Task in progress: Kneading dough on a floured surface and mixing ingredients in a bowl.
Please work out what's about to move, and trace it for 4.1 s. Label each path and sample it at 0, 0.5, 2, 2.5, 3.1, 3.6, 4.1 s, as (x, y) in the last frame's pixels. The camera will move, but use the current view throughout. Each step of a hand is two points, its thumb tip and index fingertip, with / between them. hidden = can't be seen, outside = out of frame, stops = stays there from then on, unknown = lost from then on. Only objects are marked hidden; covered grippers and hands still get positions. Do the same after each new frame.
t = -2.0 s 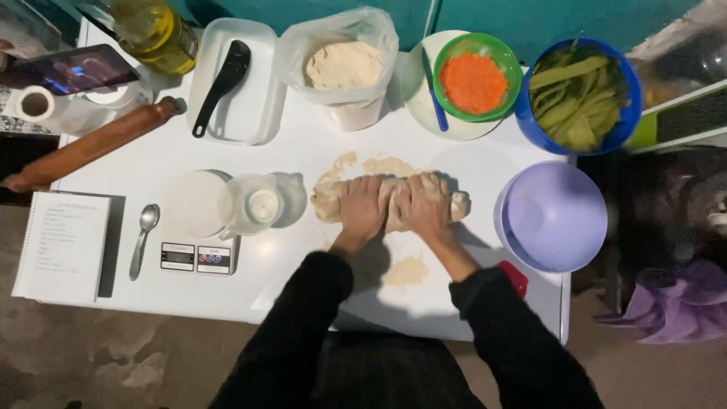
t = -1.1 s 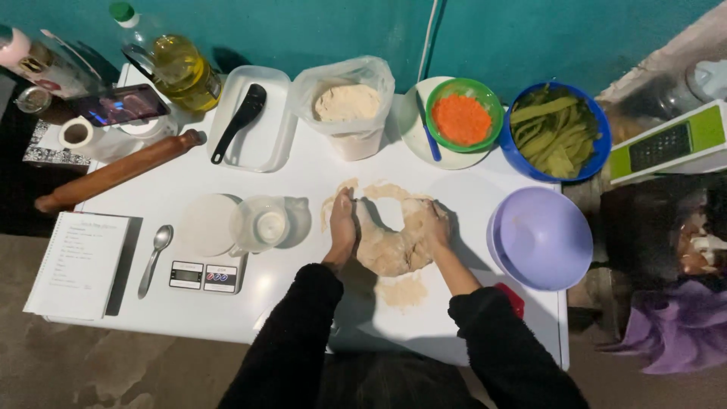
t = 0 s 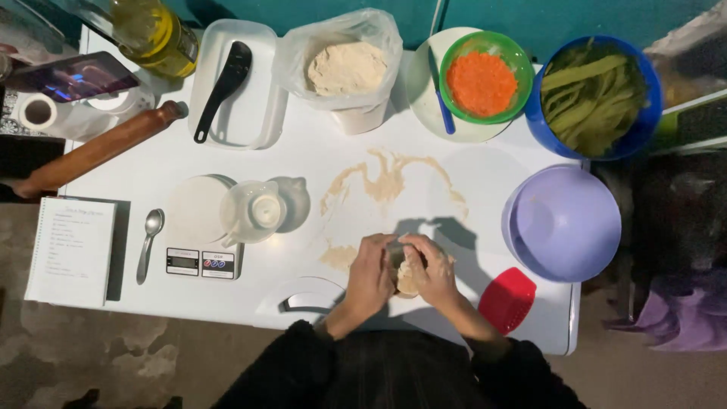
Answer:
lump of dough: (406, 274) (401, 258) (399, 208) (397, 239) (400, 214) (393, 252) (396, 256)
left hand: (387, 255)/(392, 236) (404, 248)/(401, 225) (385, 185)/(380, 178) (396, 247)/(395, 222) (392, 186)/(387, 188) (381, 299)/(382, 266) (332, 214)/(362, 204)
right hand: (405, 252)/(401, 245) (403, 243)/(405, 231) (402, 187)/(407, 185) (404, 249)/(408, 233) (407, 199)/(414, 196) (405, 294)/(410, 264) (452, 210)/(427, 215)

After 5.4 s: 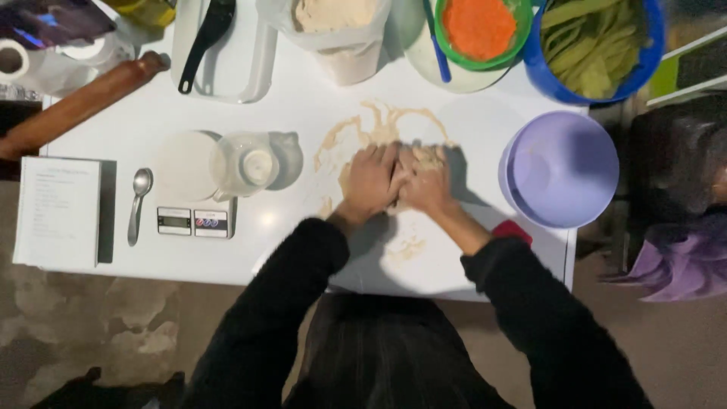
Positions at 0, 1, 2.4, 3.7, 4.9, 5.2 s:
lump of dough: (398, 178) (388, 141) (407, 183) (394, 178) (395, 157) (407, 208)
left hand: (412, 172)/(400, 140) (392, 121)/(384, 114) (365, 154)/(368, 163) (338, 224)/(327, 196) (383, 125)/(384, 107) (411, 199)/(398, 174)
right hand: (398, 166)/(402, 157) (395, 120)/(401, 119) (434, 164)/(442, 172) (354, 164)/(357, 140) (389, 105)/(397, 112) (422, 179)/(422, 180)

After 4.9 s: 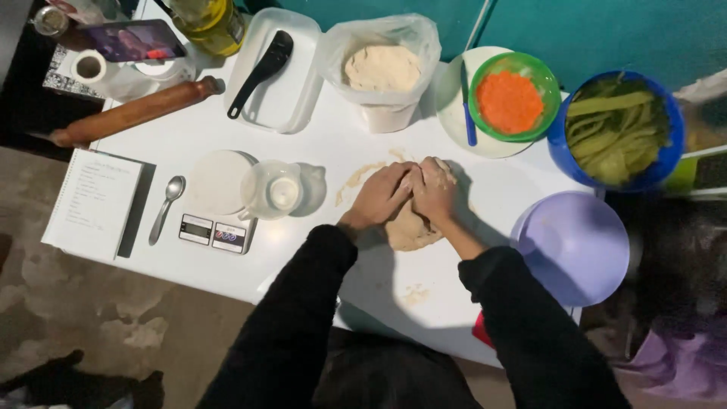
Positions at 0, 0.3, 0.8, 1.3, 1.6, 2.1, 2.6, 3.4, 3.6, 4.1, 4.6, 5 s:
lump of dough: (413, 212) (419, 262) (411, 217) (418, 231) (416, 269) (414, 237) (407, 253) (415, 190) (404, 251) (406, 246) (411, 246) (402, 254)
left hand: (408, 183)/(410, 167) (424, 255)/(415, 229) (417, 187)/(414, 172) (386, 213)/(395, 201) (402, 258)/(398, 231) (422, 202)/(411, 195) (425, 256)/(414, 246) (414, 185)/(411, 177) (416, 267)/(414, 257) (406, 250)/(402, 233) (414, 204)/(407, 204) (406, 277)/(406, 238)
right hand: (415, 165)/(422, 172) (436, 237)/(436, 237) (422, 184)/(427, 179) (415, 188)/(414, 206) (421, 256)/(427, 246) (422, 204)/(430, 200) (422, 251)/(426, 247) (420, 180)/(428, 175) (421, 261)/(424, 253) (411, 254)/(423, 232) (409, 201)/(412, 201) (416, 271)/(418, 249)

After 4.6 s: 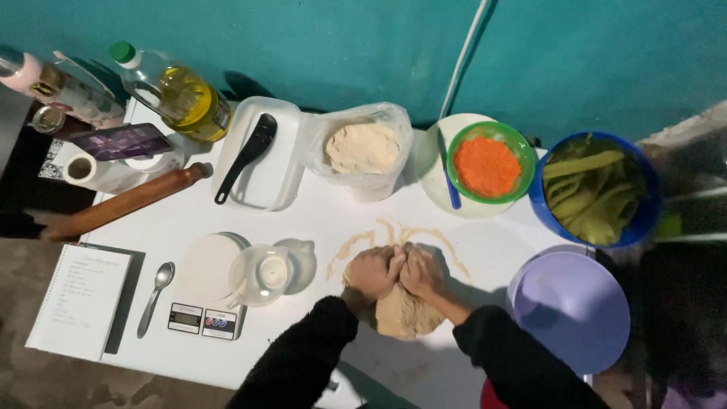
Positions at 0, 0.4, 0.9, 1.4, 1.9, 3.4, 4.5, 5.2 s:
lump of dough: (403, 298) (393, 308) (386, 313) (382, 298) (408, 304) (400, 248) (401, 277) (401, 295)
left hand: (402, 256)/(396, 256) (398, 332)/(396, 291) (367, 380)/(378, 353) (310, 305)/(321, 286) (409, 304)/(401, 272) (404, 214)/(402, 212) (400, 283)/(402, 263) (400, 260)/(398, 256)
right hand: (399, 252)/(402, 252) (408, 325)/(408, 302) (390, 343)/(399, 342) (365, 275)/(375, 264) (408, 306)/(406, 283) (404, 223)/(410, 226) (406, 282)/(413, 266) (411, 264)/(415, 259)

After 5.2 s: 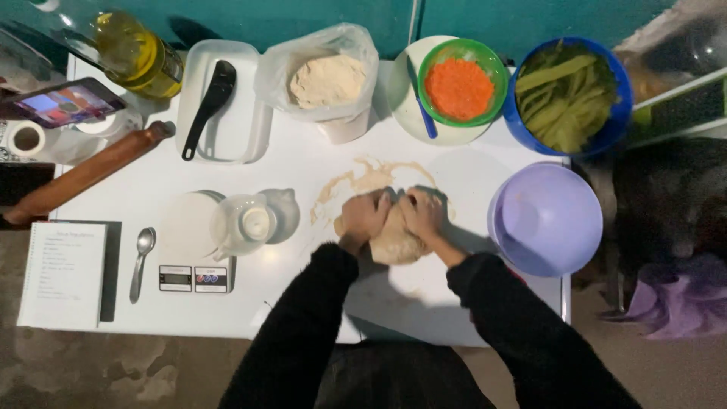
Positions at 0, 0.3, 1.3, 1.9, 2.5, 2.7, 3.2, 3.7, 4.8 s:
lump of dough: (393, 231) (394, 235) (382, 224) (400, 242) (395, 256) (391, 248) (391, 250) (386, 220) (386, 233)
left hand: (389, 197)/(386, 193) (389, 243)/(389, 231) (371, 226)/(373, 211) (400, 218)/(400, 193) (411, 277)/(398, 258) (402, 251)/(391, 242) (404, 232)/(391, 212) (387, 186)/(378, 195) (414, 281)/(392, 239)
right hand: (400, 200)/(403, 194) (391, 217)/(394, 203) (389, 218)/(393, 213) (399, 223)/(400, 205) (396, 270)/(400, 261) (396, 252)/(401, 243) (398, 231)/(401, 226) (391, 191)/(399, 196) (397, 274)/(398, 243)

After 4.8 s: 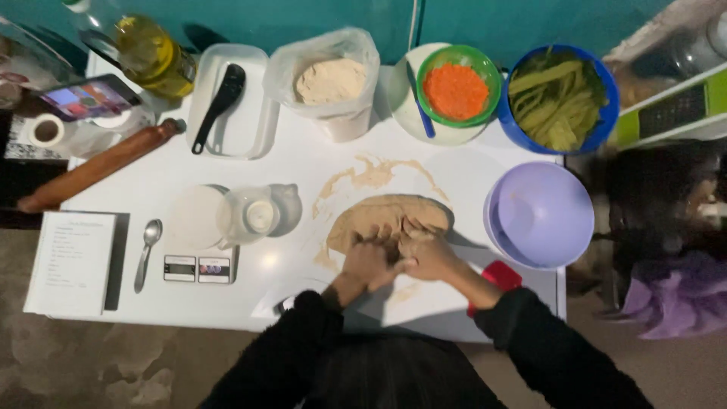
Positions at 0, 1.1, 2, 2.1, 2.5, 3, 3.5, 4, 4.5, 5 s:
red plastic dough scraper: (498, 281) (515, 281) (425, 289) (419, 278) (419, 259) (399, 241) (409, 210) (414, 201) (398, 234) (395, 230)
left hand: (416, 266)/(394, 228) (460, 285)/(467, 264) (392, 293)/(416, 281) (386, 286)/(410, 271) (383, 275)/(405, 246) (378, 253)/(395, 225) (397, 222)/(398, 173) (411, 204)/(404, 181) (373, 239)/(378, 221) (375, 237)/(375, 224)
right hand: (399, 263)/(400, 234) (459, 267)/(447, 229) (390, 262)/(392, 231) (393, 257)/(389, 222) (400, 243)/(401, 221) (419, 249)/(416, 243) (411, 237)/(413, 233) (417, 246)/(426, 234) (416, 255)/(393, 248) (424, 260)/(384, 258)

